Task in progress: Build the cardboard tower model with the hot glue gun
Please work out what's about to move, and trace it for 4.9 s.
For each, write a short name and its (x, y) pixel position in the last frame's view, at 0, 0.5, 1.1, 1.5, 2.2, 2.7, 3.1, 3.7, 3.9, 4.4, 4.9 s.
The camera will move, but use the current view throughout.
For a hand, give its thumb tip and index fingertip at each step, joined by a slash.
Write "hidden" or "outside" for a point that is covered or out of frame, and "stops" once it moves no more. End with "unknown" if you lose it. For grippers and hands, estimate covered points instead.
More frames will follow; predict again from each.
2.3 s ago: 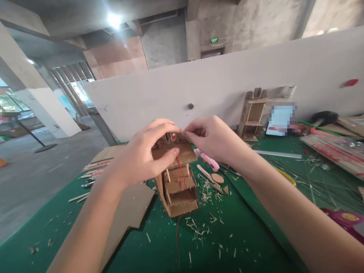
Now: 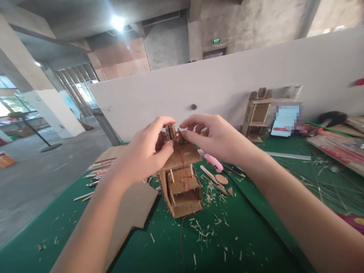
cardboard tower model with red string: (181, 173) (180, 174) (180, 175) (181, 174) (175, 180) (174, 179) (172, 180) (173, 179) (173, 179) (187, 171) (187, 170)
left hand: (171, 142)/(177, 127) (173, 142)/(175, 128) (175, 143)/(176, 129) (172, 145)/(170, 121) (169, 146)/(174, 137) (166, 147)/(170, 138) (165, 147)/(170, 136) (166, 147)/(171, 136) (168, 145)/(171, 136) (174, 144)/(174, 134) (177, 141)/(174, 135)
right hand: (185, 133)/(180, 134) (184, 132)/(175, 133) (183, 132)/(175, 136) (183, 132)/(178, 134) (193, 141)/(181, 144) (185, 147)/(183, 148) (186, 146)/(184, 148) (188, 145)/(181, 145) (182, 146)/(181, 141) (192, 132)/(186, 135) (190, 133)/(185, 133)

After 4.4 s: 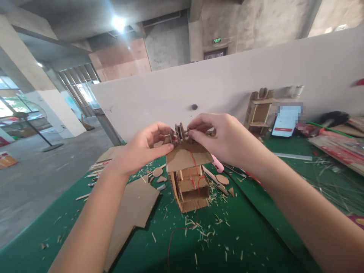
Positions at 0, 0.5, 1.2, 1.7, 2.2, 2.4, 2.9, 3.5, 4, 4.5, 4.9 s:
left hand: (176, 144)/(176, 134) (179, 141)/(176, 135) (178, 142)/(177, 134) (178, 142)/(177, 134) (173, 135)/(170, 134) (173, 135)/(172, 136) (173, 134)/(171, 135) (174, 133)/(173, 134) (178, 146)/(176, 135) (184, 175)/(184, 129) (181, 179)/(180, 124)
right hand: (194, 132)/(187, 135) (191, 133)/(186, 133) (192, 133)/(187, 135) (194, 128)/(190, 130) (195, 129)/(195, 133) (198, 128)/(197, 132) (199, 131)/(195, 131) (202, 127)/(199, 131) (205, 130)/(201, 132) stops

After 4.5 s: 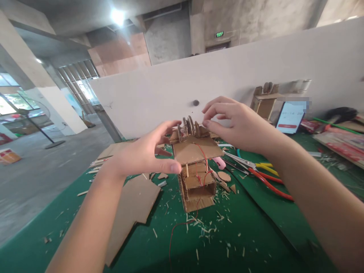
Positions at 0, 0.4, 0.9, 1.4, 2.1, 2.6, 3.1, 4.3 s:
cardboard tower model with red string: (196, 167) (196, 167) (193, 161) (190, 155) (209, 163) (187, 176) (180, 176) (187, 143)
left hand: (185, 171)/(186, 124) (182, 175)/(182, 118) (185, 155)/(175, 115) (184, 161)/(178, 113) (198, 202)/(203, 119) (160, 164)/(172, 123) (150, 131)/(151, 121) (177, 124)/(172, 118)
right hand: (207, 124)/(204, 128) (206, 124)/(204, 129) (206, 148)/(232, 153) (213, 124)/(212, 130) (232, 79)/(229, 90) (211, 148)/(209, 158) (205, 168)/(192, 177) (192, 188)/(196, 195)

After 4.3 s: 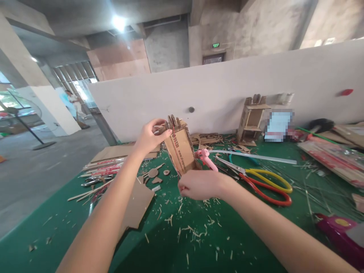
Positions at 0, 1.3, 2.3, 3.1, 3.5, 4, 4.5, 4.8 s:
cardboard tower model with red string: (181, 149) (173, 148) stops
small pink hot glue gun: (206, 159) (206, 159) (204, 152) (198, 146) stops
large cardboard disc: (153, 173) (153, 173) (153, 173) (153, 173) (153, 173) (153, 173) (160, 173) (164, 174)
small cardboard disc: (167, 172) (167, 172) (167, 172) (167, 172) (167, 172) (167, 172) (170, 175) (172, 177)
left hand: (172, 130)/(168, 124) (169, 142)/(156, 124) (181, 172)/(186, 164) (161, 160)/(163, 159) (159, 184)/(159, 181) (154, 175)/(154, 172) (162, 171)/(165, 168) (164, 177)/(165, 174)

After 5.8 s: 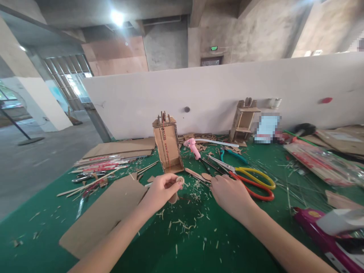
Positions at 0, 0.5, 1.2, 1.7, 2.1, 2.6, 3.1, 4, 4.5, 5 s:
large cardboard disc: (173, 197) (171, 217) (171, 217) (171, 217) (172, 217) (177, 226) (200, 204) (199, 203) stops
small cardboard disc: (180, 180) (177, 178) (175, 179) (180, 187) (174, 187) (174, 187) (174, 187) hidden hidden hidden
thin wooden stick: hidden hidden (193, 178) (199, 174) (212, 180) hidden hidden hidden hidden (201, 193)
left hand: (184, 182)/(183, 187) (182, 178)/(178, 183) (180, 178)/(180, 176) (182, 190)/(184, 185) (171, 208)/(172, 197) (175, 235)/(179, 213) (201, 215)/(196, 202) (203, 210)/(199, 206) (203, 211)/(199, 206) (202, 210)/(198, 204)
right hand: (213, 185)/(214, 186) (214, 186)/(214, 187) (210, 177)/(203, 175) (210, 172)/(207, 171) (216, 162)/(213, 167) (217, 164)/(225, 189) (198, 168)/(209, 184) (197, 175)/(208, 188) stops

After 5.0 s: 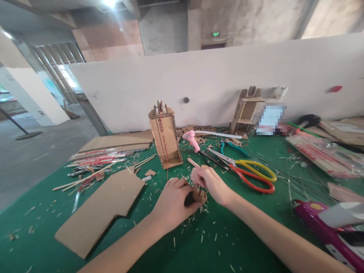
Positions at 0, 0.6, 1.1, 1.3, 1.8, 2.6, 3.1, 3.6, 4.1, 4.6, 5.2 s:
large cardboard disc: (200, 196) (191, 182) (185, 172) (183, 175) (186, 175) (190, 172) (186, 178) (187, 182) (190, 188) (195, 179) (190, 182)
small cardboard disc: hidden hidden (174, 172) (176, 173) (180, 174) hidden hidden hidden hidden hidden (181, 181)
thin wooden stick: (200, 188) (197, 182) (195, 178) (192, 180) (195, 179) (198, 178) (194, 182) (197, 186) (195, 190) (200, 182) (195, 184)
left hand: (201, 204)/(196, 198) (174, 177)/(167, 182) (176, 173)/(176, 168) (180, 175)/(182, 170) (178, 179)/(184, 169) (175, 176)/(180, 171) (187, 184)/(189, 162) (189, 189)/(191, 166) (191, 193)/(194, 171) (185, 184)/(184, 177) (185, 184)/(186, 178)
right hand: (196, 170)/(206, 185) (212, 166)/(210, 164) (199, 182)/(201, 189) (198, 184)/(197, 189) (202, 182)/(199, 186) (201, 180)/(200, 189) (197, 184)/(200, 197) (200, 189)/(205, 202) (198, 187)/(205, 204) (204, 182)/(209, 193) (201, 188)/(203, 197)

